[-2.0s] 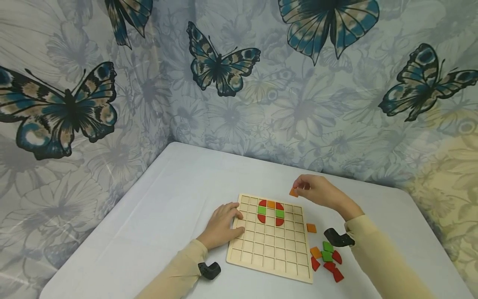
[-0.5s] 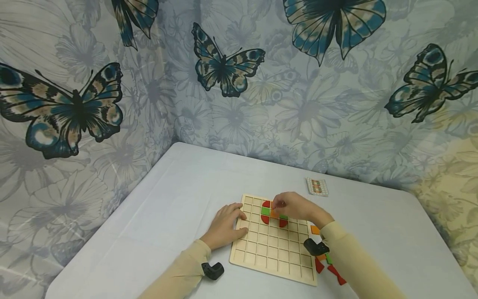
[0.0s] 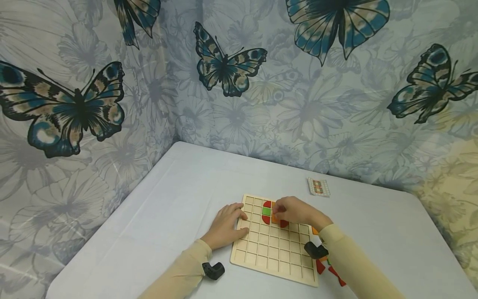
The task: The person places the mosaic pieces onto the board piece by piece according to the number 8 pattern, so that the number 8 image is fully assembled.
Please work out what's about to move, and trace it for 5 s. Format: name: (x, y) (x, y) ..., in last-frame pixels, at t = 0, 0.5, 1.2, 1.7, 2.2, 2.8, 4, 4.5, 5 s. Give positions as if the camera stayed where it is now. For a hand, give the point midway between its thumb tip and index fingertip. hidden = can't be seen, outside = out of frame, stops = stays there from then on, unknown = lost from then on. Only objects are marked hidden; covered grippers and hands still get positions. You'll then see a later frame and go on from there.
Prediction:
right hand: (281, 217) (280, 220) (280, 218) (295, 209) (313, 210) (332, 223) (354, 254) (351, 263) (349, 265)

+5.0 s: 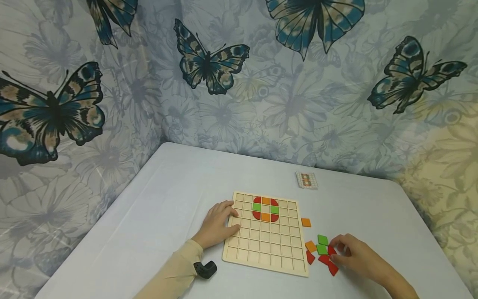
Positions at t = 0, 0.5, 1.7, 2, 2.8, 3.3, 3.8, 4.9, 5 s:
red quarter-circle tile: (332, 250) (333, 243) (308, 206) (301, 204) (282, 214) (276, 221) (275, 227) stops
right hand: (336, 254) (337, 247) (313, 210) (307, 207) (288, 217) (282, 224) (281, 231) stops

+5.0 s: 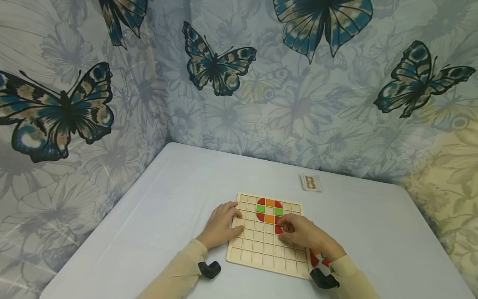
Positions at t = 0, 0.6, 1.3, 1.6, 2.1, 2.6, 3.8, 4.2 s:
orange square tile: (310, 225) (310, 225) (310, 225) (310, 225) (310, 224) (312, 224) (291, 208) (283, 211)
right hand: (284, 233) (292, 224) (315, 220) (317, 219) (314, 228) (318, 227) (298, 209) (291, 212)

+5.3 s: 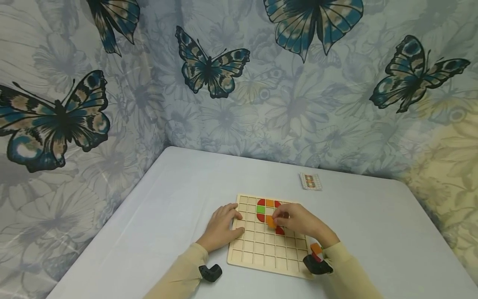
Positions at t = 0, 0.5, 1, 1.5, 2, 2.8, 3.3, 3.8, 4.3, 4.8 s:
right hand: (280, 221) (277, 225) (276, 226) (279, 224) (290, 224) (315, 221) (328, 226) (334, 232) (334, 239) (334, 255)

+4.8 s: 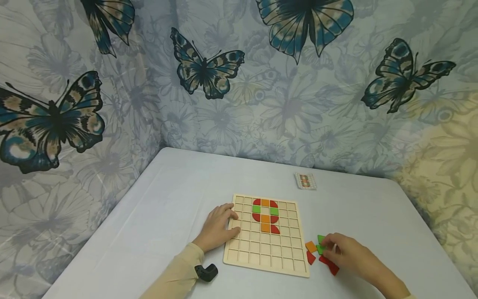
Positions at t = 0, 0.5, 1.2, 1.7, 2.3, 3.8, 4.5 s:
red quarter-circle tile: (324, 260) (324, 260) (324, 258) (324, 256) (304, 208) (257, 217) (255, 226)
right hand: (328, 252) (328, 261) (329, 261) (330, 257) (310, 213) (264, 220) (261, 227)

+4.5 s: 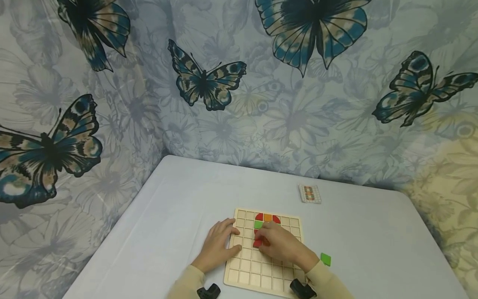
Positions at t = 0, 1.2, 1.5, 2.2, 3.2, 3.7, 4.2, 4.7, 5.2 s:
right hand: (263, 245) (263, 245) (263, 247) (265, 245) (265, 242) (299, 241) (345, 261) (348, 294) outside

